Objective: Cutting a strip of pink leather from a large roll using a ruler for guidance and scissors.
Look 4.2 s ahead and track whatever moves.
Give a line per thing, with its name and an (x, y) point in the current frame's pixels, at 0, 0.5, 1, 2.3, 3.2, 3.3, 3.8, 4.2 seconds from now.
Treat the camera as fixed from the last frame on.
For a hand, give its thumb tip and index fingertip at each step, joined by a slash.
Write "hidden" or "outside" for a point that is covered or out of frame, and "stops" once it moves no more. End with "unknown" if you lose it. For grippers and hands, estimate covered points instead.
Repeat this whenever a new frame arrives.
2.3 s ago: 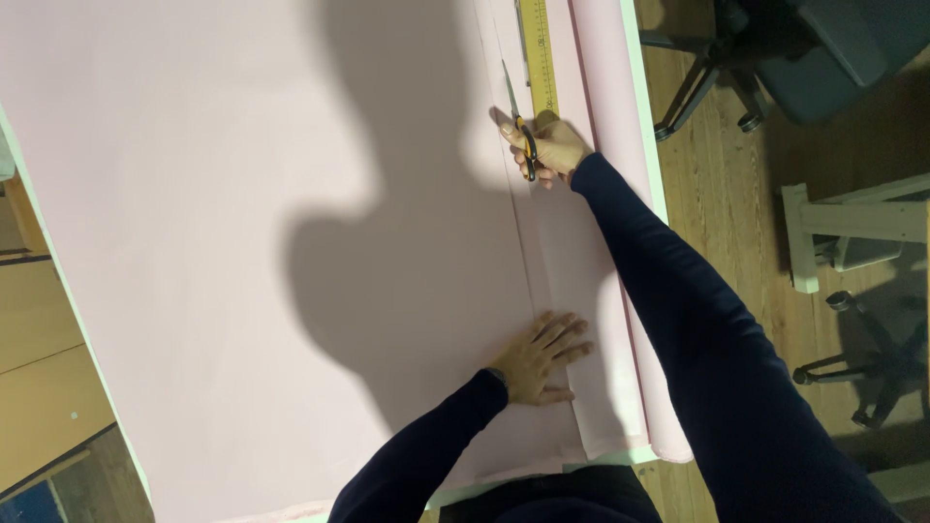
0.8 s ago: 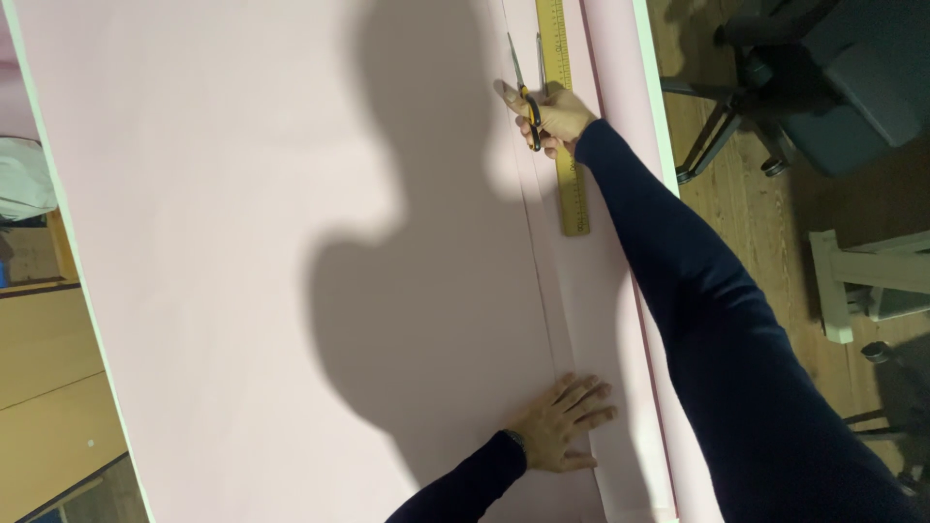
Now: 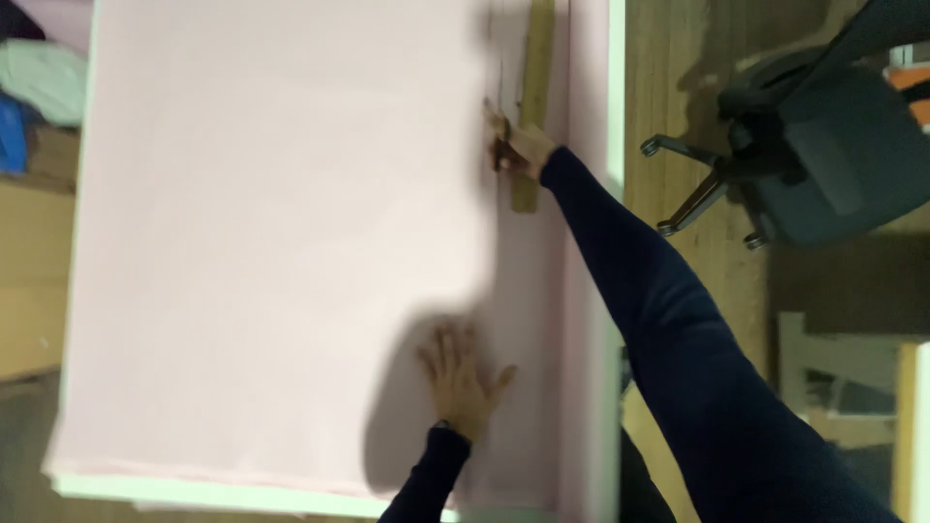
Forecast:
black and yellow scissors: (501, 131) (516, 90) (520, 77) (515, 29) outside outside outside outside
left hand: (515, 370)/(465, 323) (536, 375)/(480, 330) (540, 372)/(483, 324) (536, 363)/(478, 335) (533, 361)/(477, 332) (531, 362)/(475, 336) (532, 364)/(477, 338) (530, 372)/(474, 353)
right hand: (489, 116)/(494, 156) (496, 73)/(505, 115) (495, 66)/(512, 102) (496, 22)/(509, 66) outside/(509, 29) outside/(509, 25) outside/(508, 6) outside

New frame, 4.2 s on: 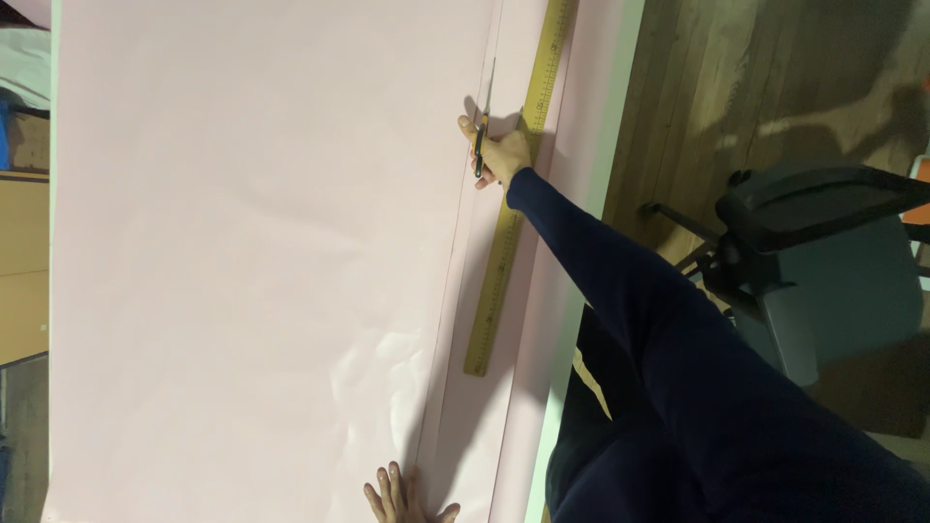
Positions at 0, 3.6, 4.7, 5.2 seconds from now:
black and yellow scissors: (482, 125) outside outside outside
right hand: (459, 121)/(475, 157) outside outside outside

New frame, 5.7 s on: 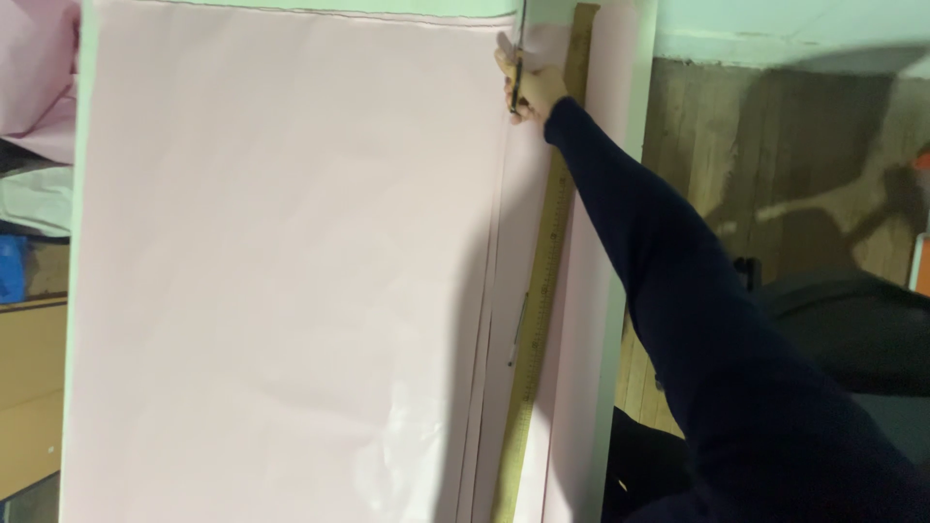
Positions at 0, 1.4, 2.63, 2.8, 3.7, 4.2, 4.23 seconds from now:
black and yellow scissors: (517, 65) outside outside outside outside outside outside
pink leather sheet: (283, 283) outside outside outside outside outside outside
left hand: (347, 522)/(318, 493) outside outside outside outside outside outside
right hand: (495, 53)/(509, 89) outside outside outside outside outside outside

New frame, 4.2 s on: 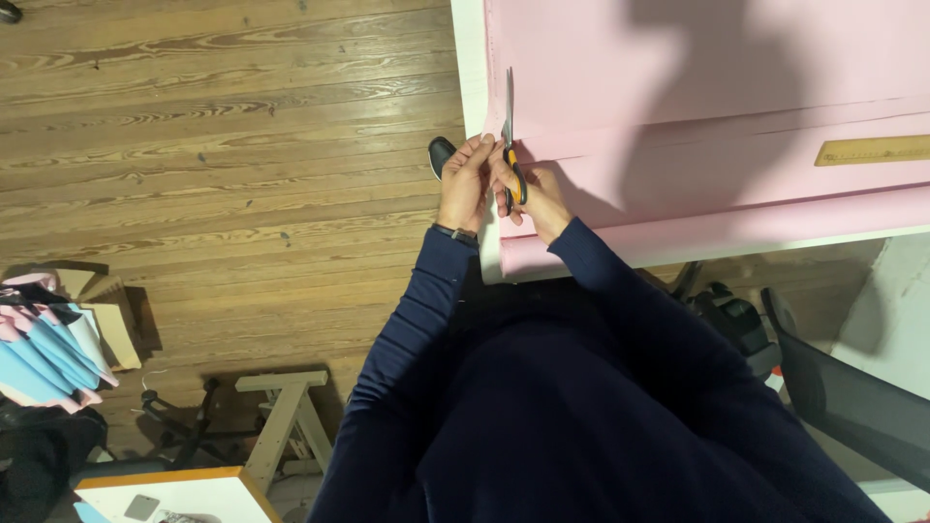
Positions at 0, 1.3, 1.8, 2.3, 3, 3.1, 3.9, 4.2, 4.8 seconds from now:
black and yellow scissors: (510, 150) (504, 130) (500, 115) (504, 112) (500, 108) (501, 106) (500, 61) (500, 41) (500, 23)
pink leather sheet: (719, 70) (715, 48) (717, 39) (729, 24) (719, 28) (718, 31) (718, 19) (725, 4) outside
narrow pink leather strip: hidden (484, 117) (477, 109) (478, 81) (479, 73) (478, 71) (476, 66) stops
left hand: (487, 136)/(500, 146) (474, 138)/(484, 147) (471, 137)/(482, 150) (489, 143)/(465, 96) (504, 144)/(465, 84) (505, 141)/(466, 83) (511, 131)/(464, 85) (507, 120)/(464, 88) (509, 120)/(459, 89)
right hand: (498, 162)/(498, 188) (488, 143)/(489, 166) (483, 126)/(486, 154) (489, 117)/(496, 155) (485, 121)/(489, 150) (485, 122)/(489, 151) (483, 75)/(488, 105) (483, 55)/(486, 89) (489, 30)/(484, 67)

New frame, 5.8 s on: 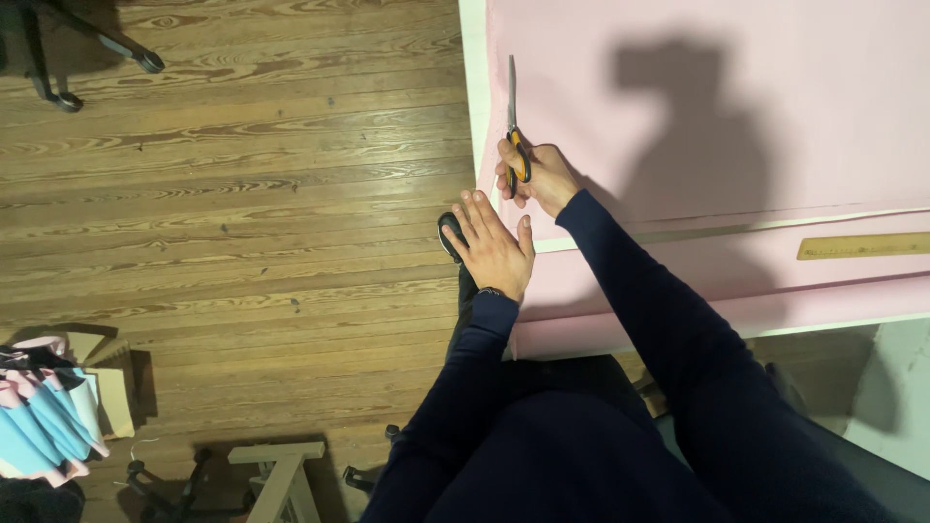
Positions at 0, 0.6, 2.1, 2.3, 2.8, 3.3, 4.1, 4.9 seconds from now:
black and yellow scissors: (514, 134) (515, 117) (514, 194) (508, 182) (503, 164) (503, 155) (499, 127) (497, 70)
pink leather sheet: (712, 113) (719, 98) (687, 95) stops
narrow pink leather strip: (490, 167) (487, 162) (486, 132) (488, 134) (487, 128) (484, 126) stops
left hand: (524, 218)/(474, 194) (523, 219)/(472, 195) (485, 122)/(486, 126) (486, 123)/(489, 127) (483, 127)/(488, 133) (479, 125)/(488, 137) (474, 131)/(486, 147) (475, 135)/(488, 144)
right hand: (504, 141)/(503, 173) (506, 122)/(502, 158) (513, 204)/(505, 230) (505, 190)/(497, 218) (491, 176)/(494, 203) (492, 171)/(494, 197) (491, 133)/(493, 167) (489, 78)/(489, 116)

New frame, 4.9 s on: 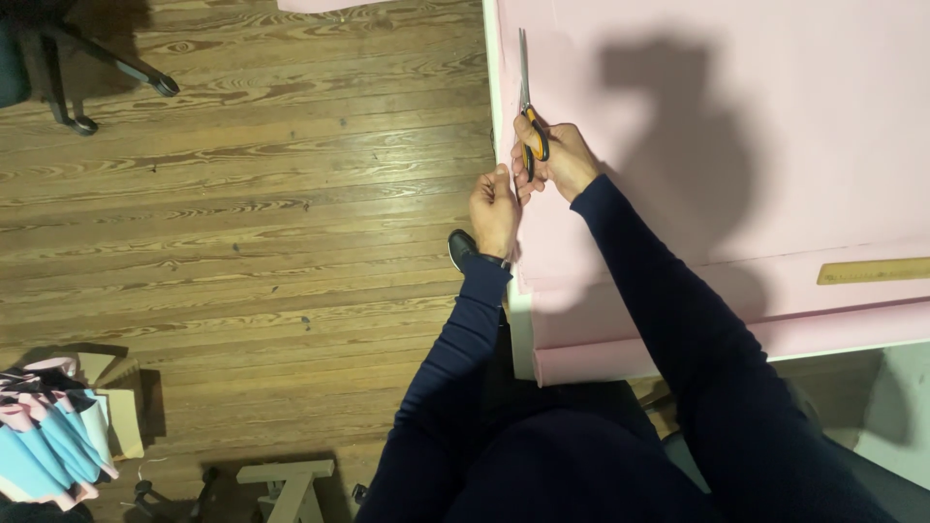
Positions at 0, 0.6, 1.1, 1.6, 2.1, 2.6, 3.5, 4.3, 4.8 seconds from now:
black and yellow scissors: (529, 112) (525, 97) (524, 90) (523, 60) (522, 21) outside outside outside (542, 86)
narrow pink leather strip: (506, 157) (501, 159) (500, 157) (499, 150) (499, 146) (497, 143) (494, 142) (488, 127) (413, 59)
left hand: (501, 169)/(512, 176) (496, 172)/(507, 179) (494, 173)/(506, 181) (492, 173)/(505, 178) (491, 174)/(505, 177) (491, 175)/(504, 179) (486, 176)/(500, 181) (478, 175)/(491, 176) (426, 88)/(387, 76)
right hand: (521, 120)/(519, 154) (519, 100)/(515, 136) (520, 92)/(513, 124) (516, 63)/(514, 105) (513, 21)/(511, 68) outside/(507, 45) outside/(508, 39) outside/(508, 9) (543, 96)/(537, 127)

